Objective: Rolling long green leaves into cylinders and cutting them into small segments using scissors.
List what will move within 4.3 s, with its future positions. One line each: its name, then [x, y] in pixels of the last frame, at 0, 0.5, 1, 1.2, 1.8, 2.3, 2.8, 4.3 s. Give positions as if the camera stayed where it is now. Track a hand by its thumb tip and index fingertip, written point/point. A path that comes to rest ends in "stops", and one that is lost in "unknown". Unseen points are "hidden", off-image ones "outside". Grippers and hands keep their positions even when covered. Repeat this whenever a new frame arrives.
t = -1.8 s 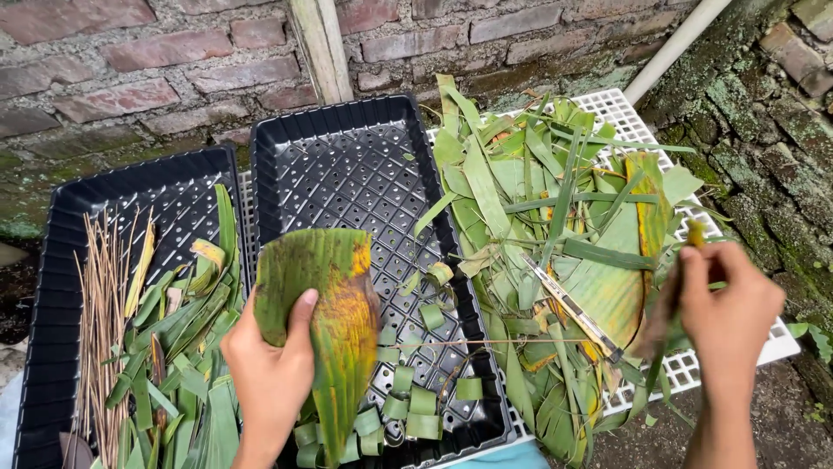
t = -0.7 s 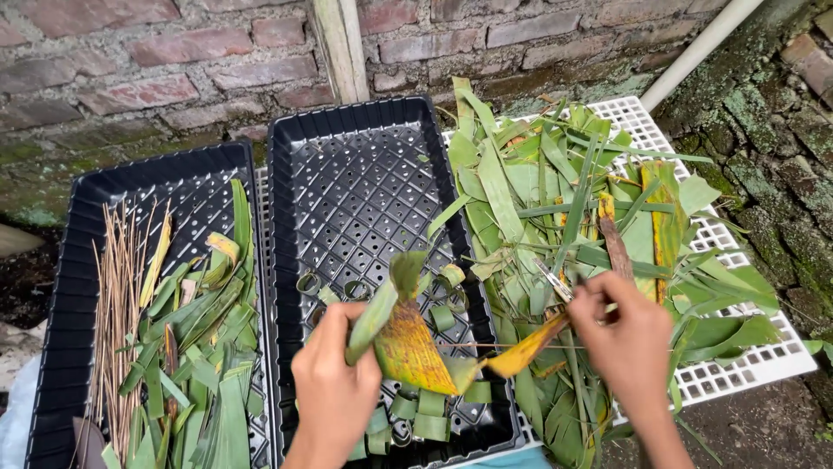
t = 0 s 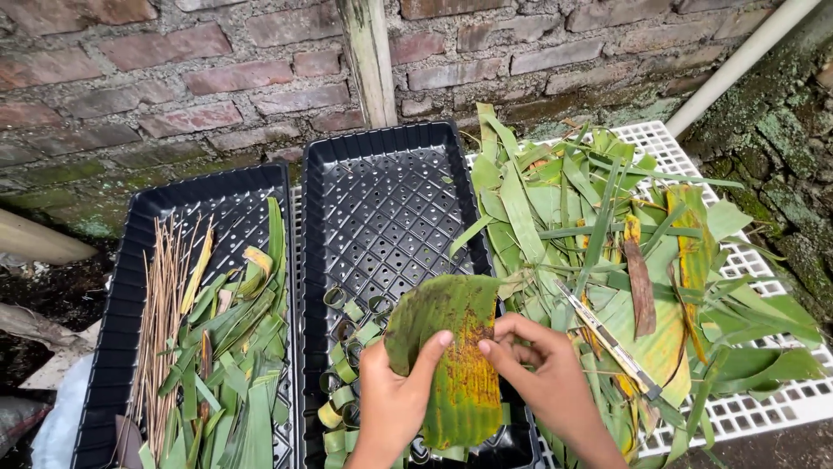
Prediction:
green banana leaf piece with yellow patches: [456, 354] [461, 356] [347, 342] [351, 328] [459, 346] [463, 356] [462, 368] [432, 328]
yellow-green leaf strip: hidden hidden [622, 315] [683, 259] hidden hidden hidden hidden
left hand: [446, 336]/[441, 351] [440, 353]/[448, 351] [335, 336]/[343, 343] [360, 320]/[369, 338] [452, 324]/[451, 327] [451, 331]/[446, 345] [439, 356]/[448, 346] [440, 329]/[440, 325]
right hand: [480, 347]/[488, 358] [468, 345]/[495, 360] [688, 274]/[683, 272] [671, 269]/[662, 279] [474, 334]/[503, 364] [465, 331]/[490, 354] [483, 339]/[494, 358] [452, 329]/[451, 349]

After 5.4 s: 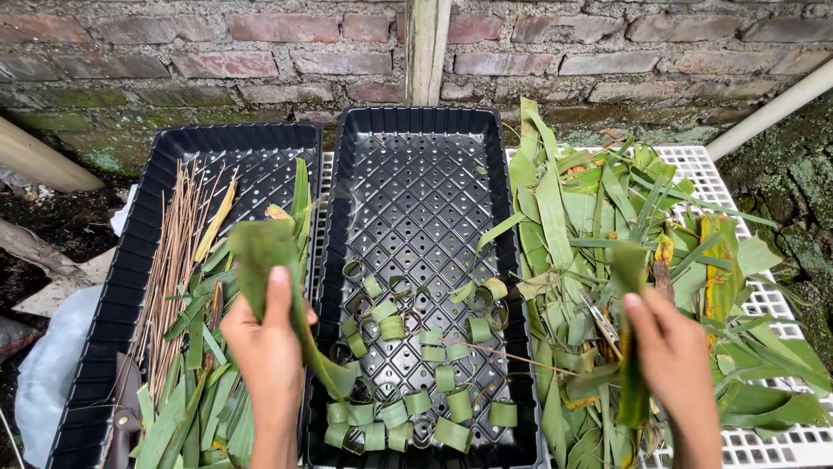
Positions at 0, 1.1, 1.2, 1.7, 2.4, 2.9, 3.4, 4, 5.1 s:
green banana leaf piece with yellow patches: [633, 332] [475, 326] [477, 325] [481, 325] [515, 311] [750, 375] [472, 338] [471, 349] [621, 355]
narrow green leaf strip: hidden hidden hidden hidden [427, 371] [342, 332] hidden hidden hidden
left hand: [295, 273]/[308, 269] [474, 308]/[474, 294] [469, 308]/[471, 313] [466, 313]/[467, 319] [442, 283]/[428, 318] [287, 260]/[300, 254] [449, 308]/[438, 318] [456, 304]/[446, 318] [488, 299]/[492, 315]
right hand: [625, 303]/[614, 316] [488, 311]/[478, 328] [489, 308]/[486, 330] [492, 305]/[498, 324] [524, 311]/[518, 336] [807, 321]/[800, 339] [478, 298]/[458, 311] [481, 316]/[465, 332] [621, 336]/[604, 339]

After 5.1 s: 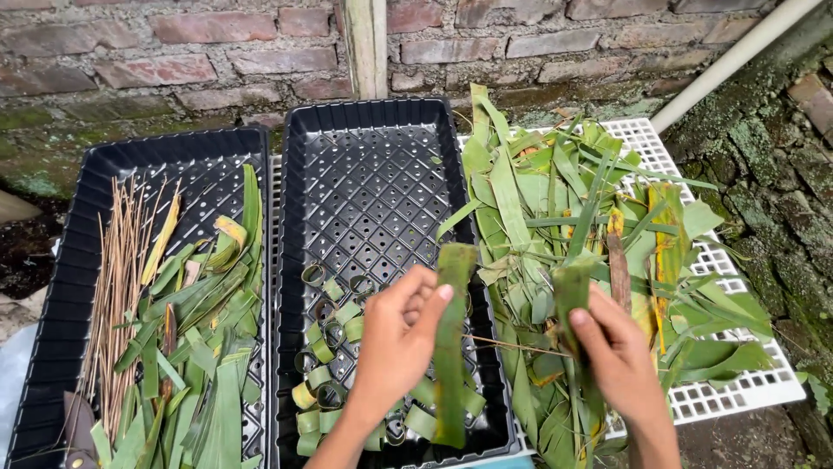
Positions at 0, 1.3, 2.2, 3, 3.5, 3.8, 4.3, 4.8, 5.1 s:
green banana leaf piece with yellow patches: [577, 332] [504, 339] [506, 347] [610, 358] outside [677, 389] [532, 371] [499, 375] [453, 397]
left hand: [443, 293]/[448, 308] [500, 298]/[482, 308] [493, 311]/[489, 324] [409, 269]/[414, 288] [506, 113]/[508, 123] [710, 281]/[643, 268] [513, 416]/[513, 450] unknown
right hand: [576, 313]/[560, 318] [520, 313]/[509, 300] [498, 324]/[515, 344] [629, 308]/[620, 316] outside [708, 358]/[689, 364] [581, 311]/[548, 313] [530, 279]/[513, 305] [484, 308]/[467, 341]

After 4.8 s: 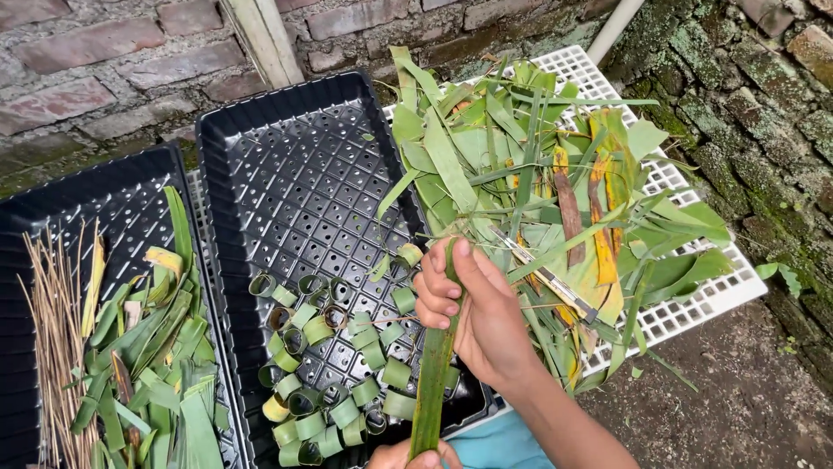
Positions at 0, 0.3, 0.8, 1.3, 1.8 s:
green banana leaf piece with yellow patches: [437, 352] [403, 382] [444, 293] [475, 285] [472, 280]
right hand: [453, 246]/[440, 277] [400, 290]/[389, 328] [566, 259]/[542, 229] [602, 259]/[613, 253] [659, 202]/[667, 189]

